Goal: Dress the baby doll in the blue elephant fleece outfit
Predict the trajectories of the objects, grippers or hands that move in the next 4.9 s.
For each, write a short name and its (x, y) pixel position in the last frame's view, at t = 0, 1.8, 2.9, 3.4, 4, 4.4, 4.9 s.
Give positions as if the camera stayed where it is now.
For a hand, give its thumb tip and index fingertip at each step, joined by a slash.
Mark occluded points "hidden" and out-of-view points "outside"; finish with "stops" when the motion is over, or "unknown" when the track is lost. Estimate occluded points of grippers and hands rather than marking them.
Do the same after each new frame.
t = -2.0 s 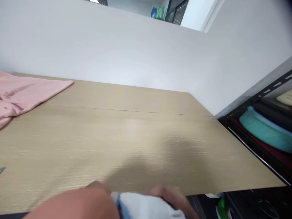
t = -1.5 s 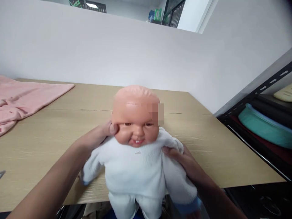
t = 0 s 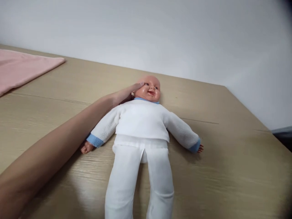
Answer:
left hand: (146, 82)/(150, 98) (121, 87)/(117, 88) (89, 113)/(95, 110) unknown

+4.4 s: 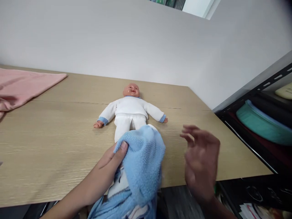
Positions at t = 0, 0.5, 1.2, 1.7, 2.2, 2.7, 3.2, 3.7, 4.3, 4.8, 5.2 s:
blue elephant fleece overalls: (137, 170) (150, 174) (148, 150) (160, 146) (176, 150) (153, 142) (138, 147) (137, 165) (138, 158) (135, 166) (133, 163)
left hand: (129, 143)/(134, 141) (130, 149)/(137, 154) (133, 120)/(127, 122) (125, 108)/(116, 113) (158, 136)/(156, 130) (159, 113)/(152, 111) (134, 142)/(130, 142) (120, 197)/(132, 170) (132, 153)/(135, 152) (126, 187)/(130, 155) (123, 171)/(124, 164)
right hand: (185, 150)/(196, 136) (166, 201)/(155, 192) (136, 100)/(136, 82) (160, 124)/(165, 121) (189, 111)/(194, 115) (169, 162)/(162, 140) (150, 162)/(130, 137) (136, 143)/(129, 143) (141, 154)/(130, 148) (133, 175)/(126, 156) (135, 160)/(135, 147)

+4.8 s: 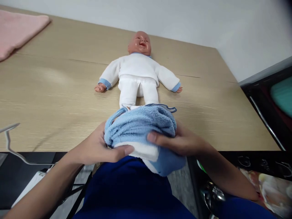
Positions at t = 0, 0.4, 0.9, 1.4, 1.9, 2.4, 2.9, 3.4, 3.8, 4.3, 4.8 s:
blue elephant fleece overalls: (144, 133) (141, 130) (136, 131) (138, 127) (140, 122) (140, 118) (139, 112) (143, 114) (151, 118) (158, 124) (158, 129)
left hand: (133, 150)/(138, 121) (130, 136)/(131, 130) (123, 132)/(123, 130) (127, 132)/(128, 123) (128, 122)/(127, 118) (126, 116)/(124, 119) (123, 115)/(118, 119) unknown
right hand: (143, 141)/(134, 121) (144, 127)/(144, 114) (140, 132)/(136, 120) (145, 130)/(141, 123) (139, 125)/(139, 115) (142, 119)/(142, 118) (143, 121)/(147, 111) (155, 113)/(156, 106) (165, 106)/(164, 102) (173, 125)/(171, 119) (172, 143)/(172, 132)

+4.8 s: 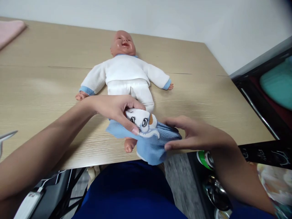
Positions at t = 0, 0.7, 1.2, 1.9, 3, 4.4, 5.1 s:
blue elephant fleece overalls: (147, 135) (146, 133) (140, 108) (143, 111) (143, 116) (137, 109) (132, 98)
left hand: (138, 133)/(142, 127) (145, 141)/(136, 134) (146, 105)/(142, 106) (144, 117)/(140, 117) (145, 118)/(146, 108) (132, 113)/(130, 101) (113, 94)/(109, 97)
right hand: (163, 150)/(163, 136) (157, 150)/(163, 146) (152, 102)/(146, 98) (150, 119)/(147, 110) (149, 121)/(154, 114) (158, 93)/(156, 96) (144, 79)/(147, 83)

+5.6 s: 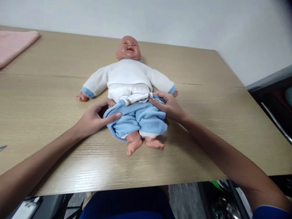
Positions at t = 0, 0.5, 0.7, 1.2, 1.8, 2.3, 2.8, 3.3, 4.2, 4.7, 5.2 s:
baby doll in white clothes: (130, 84) (129, 81) (130, 79) (133, 78) (133, 81) (134, 84) (134, 88) (134, 86) (134, 86) (134, 86) (137, 98)
blue elephant fleece overalls: (136, 116) (130, 107) (128, 105) (132, 101) (133, 103) (137, 109) (138, 115) (137, 118) (139, 109) (136, 103) (135, 101)
right hand: (148, 100)/(151, 102) (144, 84)/(146, 90) (143, 86)/(146, 90) (150, 81)/(152, 85) (152, 98)/(149, 95) (161, 101)/(159, 106) (159, 95)/(151, 99) (159, 102)/(157, 108) (165, 88)/(163, 91) (134, 64)/(133, 64) (98, 85)/(88, 85)

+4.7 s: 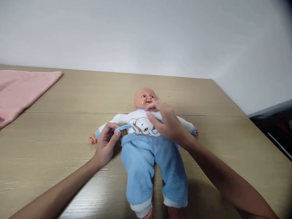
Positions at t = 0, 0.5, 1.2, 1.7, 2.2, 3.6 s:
baby doll in white clothes: (147, 135) (149, 137) (148, 142) (148, 138) (148, 138) (149, 135)
blue elephant fleece overalls: (152, 152) (151, 153) (148, 158) (150, 155) (152, 154) (153, 155)
left hand: (119, 131)/(119, 132) (119, 144)/(119, 142) (115, 125)/(114, 127) (119, 118)/(118, 121) (132, 114)/(130, 115) (123, 129)/(119, 124)
right hand: (148, 114)/(147, 113) (112, 126)/(104, 126) (125, 130)/(122, 132) (123, 119)/(130, 124) (131, 114)/(136, 116) (169, 132)/(172, 133)

